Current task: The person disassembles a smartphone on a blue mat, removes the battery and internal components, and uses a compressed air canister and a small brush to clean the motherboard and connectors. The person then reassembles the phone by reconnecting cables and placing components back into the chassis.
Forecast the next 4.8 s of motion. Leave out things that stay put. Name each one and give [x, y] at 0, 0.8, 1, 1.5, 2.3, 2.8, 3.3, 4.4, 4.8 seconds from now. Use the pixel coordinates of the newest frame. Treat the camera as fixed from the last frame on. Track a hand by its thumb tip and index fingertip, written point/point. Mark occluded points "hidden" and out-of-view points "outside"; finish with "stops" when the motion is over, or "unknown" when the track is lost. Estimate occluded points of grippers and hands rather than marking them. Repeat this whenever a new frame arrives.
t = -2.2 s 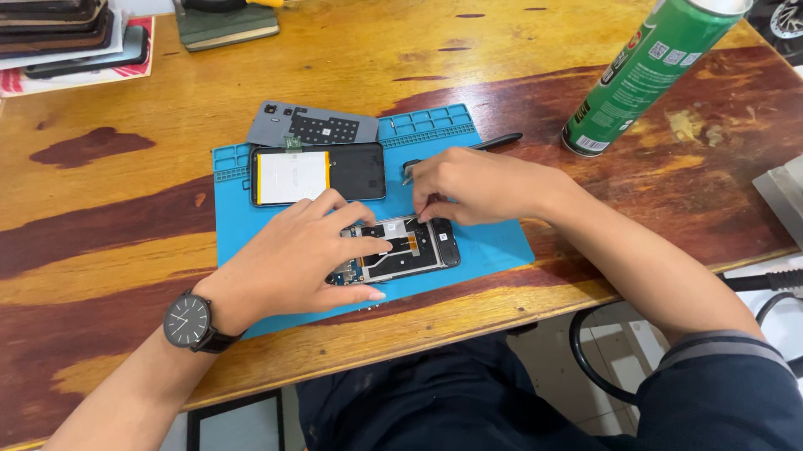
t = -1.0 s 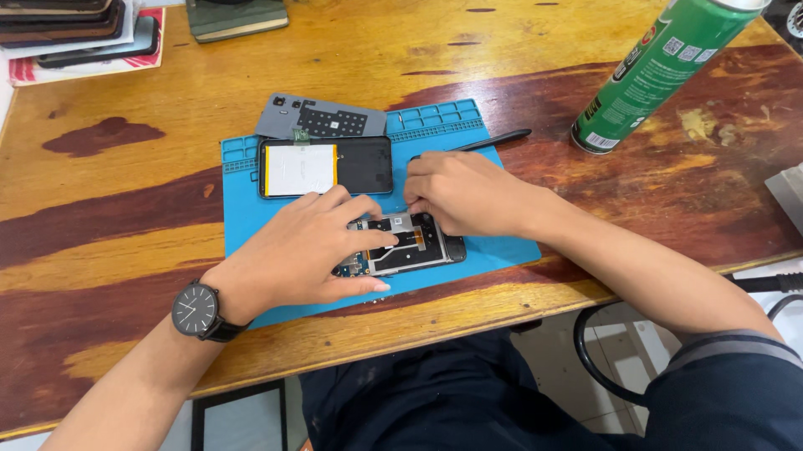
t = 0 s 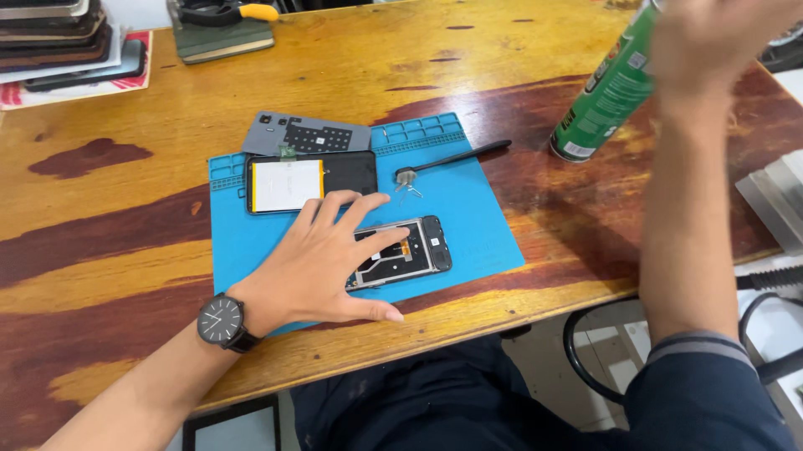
green spray can with red straw: [611, 88] [563, 108] [509, 133] [485, 156] [478, 159] [475, 164] [475, 164] [601, 87] [600, 81]
left hand: [399, 322]/[400, 231] [368, 304]/[344, 236] [367, 308]/[345, 235] [370, 308]/[346, 232] stops
right hand: [658, 5]/outside [570, 49]/[549, 84] [488, 113]/[488, 117] [464, 156]/[470, 147] [455, 159]/[466, 147] [451, 164]/[462, 152] [454, 164]/[463, 150] outside/[621, 36] outside/[614, 19]

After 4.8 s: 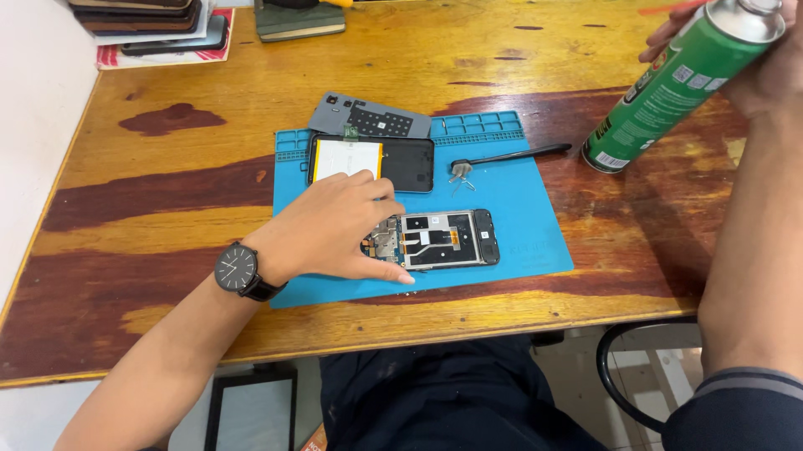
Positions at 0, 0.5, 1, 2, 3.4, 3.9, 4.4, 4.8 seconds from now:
green spray can with red straw: [671, 90] [688, 92] stops
small black brush: [512, 155] [512, 155] [502, 162] [458, 204] [484, 204] [463, 212] [486, 208] [473, 207]
left hand: [407, 288]/[393, 216] [404, 289]/[391, 222] [401, 305]/[394, 217] [399, 302]/[392, 217] [398, 299]/[393, 215] [388, 284]/[394, 217] stops
right hand: [796, 1]/[695, 29] [720, 26]/outside [525, 161]/[523, 152] [475, 209]/[462, 200] [494, 208]/[480, 208] [479, 212]/[463, 210] [495, 216]/[488, 218] [472, 218]/[470, 211]

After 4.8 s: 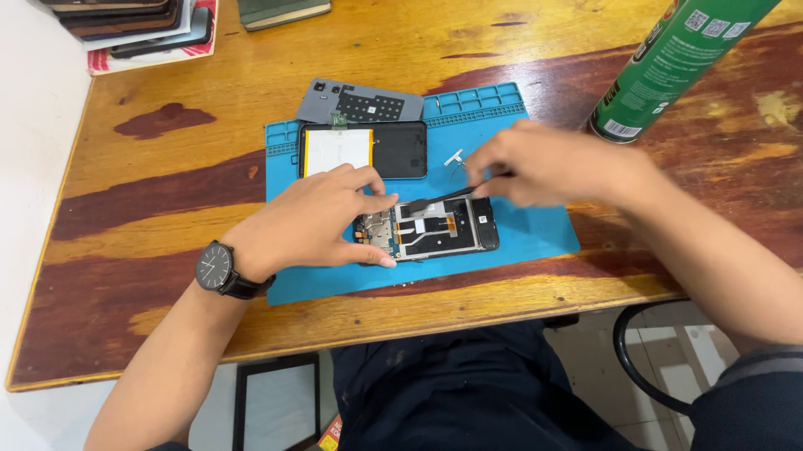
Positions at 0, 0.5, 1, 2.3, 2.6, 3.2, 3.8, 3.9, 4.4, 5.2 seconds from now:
small black brush: [460, 193] [439, 204] [464, 194] [491, 195] [450, 204] [484, 186] [436, 201] [448, 197] [447, 190] [433, 194]
left hand: [388, 270]/[392, 207] [386, 272]/[390, 207] [386, 275]/[385, 209] [385, 281]/[384, 213] [384, 278]/[383, 213] [387, 275]/[384, 209] [390, 274]/[382, 204] [398, 266]/[387, 198] [401, 221]/[399, 205] [396, 271]/[388, 205]
right hand: [474, 200]/[472, 193] [466, 207]/[453, 200] [485, 203]/[492, 200] [499, 199]/[530, 190] [468, 208]/[486, 201] [495, 191]/[534, 183] [449, 205]/[486, 195] [457, 203]/[490, 195] [459, 185]/[500, 187] [451, 188]/[497, 184]

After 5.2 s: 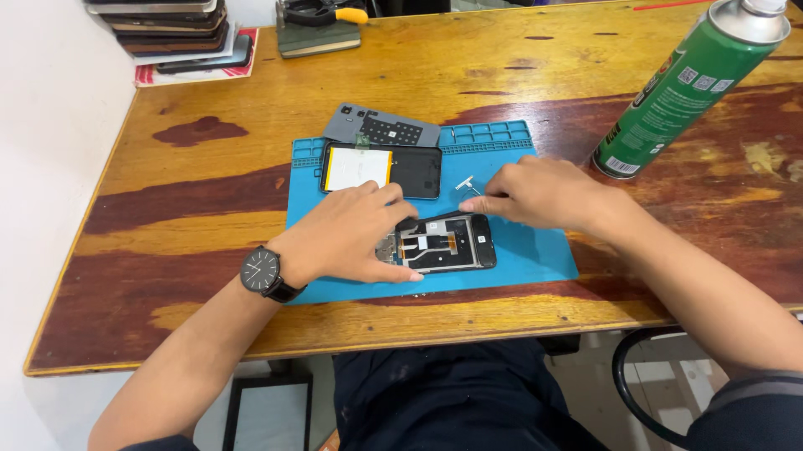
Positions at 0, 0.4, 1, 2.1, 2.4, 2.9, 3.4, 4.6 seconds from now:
small black brush: [449, 214] [450, 214] [470, 210] [457, 212] [498, 201] [483, 203] [463, 210] [498, 199]
right hand: [467, 209]/[508, 209] [469, 210]/[511, 210] [488, 207]/[527, 201] [474, 208]/[513, 209] [498, 193]/[542, 201] [495, 195]/[538, 200] [478, 204]/[514, 207] [507, 192]/[545, 188]

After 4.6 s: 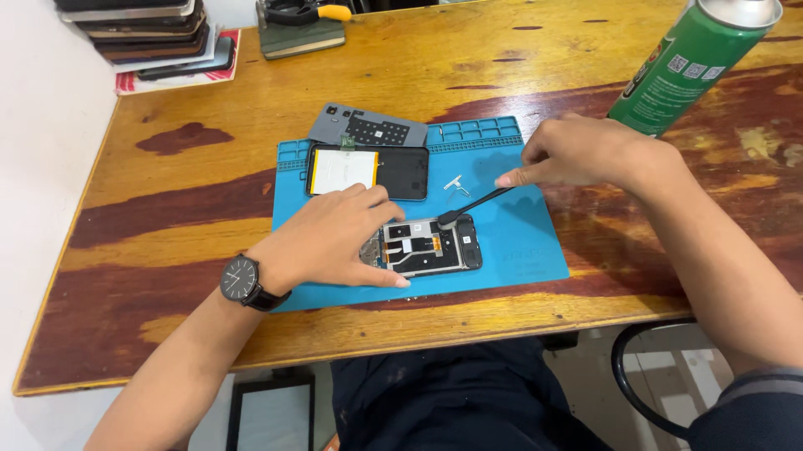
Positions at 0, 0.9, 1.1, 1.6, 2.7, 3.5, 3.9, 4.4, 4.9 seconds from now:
small black brush: [489, 197] [473, 201] [434, 217] [441, 217] [448, 209] [456, 211] [453, 209] [464, 192] [464, 180]
right hand: [497, 190]/[536, 185] [476, 195]/[513, 196] [451, 216]/[486, 209] [463, 212]/[505, 208] [463, 207]/[500, 196] [469, 209]/[504, 194] [467, 203]/[500, 191] [487, 187]/[520, 166] [475, 184]/[510, 165]

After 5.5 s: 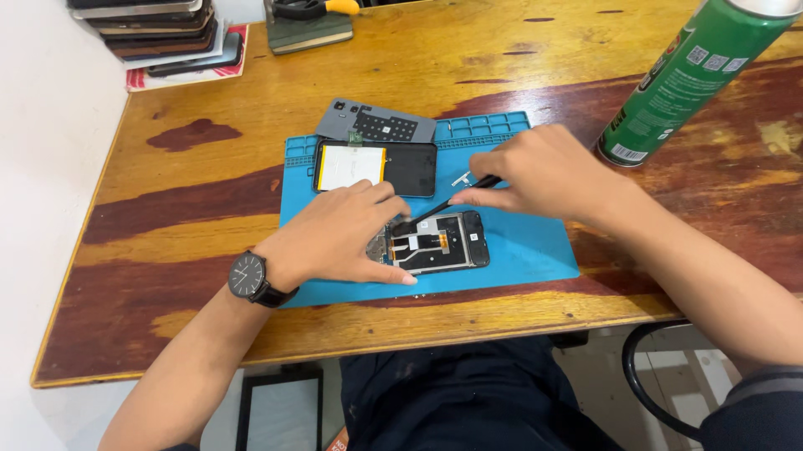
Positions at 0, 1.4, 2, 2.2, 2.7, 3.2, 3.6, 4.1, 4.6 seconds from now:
small black brush: [447, 204] [480, 198] [475, 197] [439, 226] [461, 235] [462, 228] [450, 234] [458, 216] [485, 220]
left hand: [409, 287]/[401, 218] [406, 290]/[400, 220] [405, 292]/[401, 218] [405, 292]/[399, 218] [405, 291]/[400, 218] [402, 302]/[400, 216] [399, 301]/[399, 216] [402, 299]/[400, 217] [403, 292]/[400, 218]
right hand: [458, 203]/[491, 179] [487, 193]/[519, 195] [484, 188]/[519, 188] [455, 219]/[499, 217] [478, 219]/[532, 213] [481, 217]/[532, 207] [468, 227]/[512, 218] [474, 212]/[513, 202] [492, 219]/[533, 214]

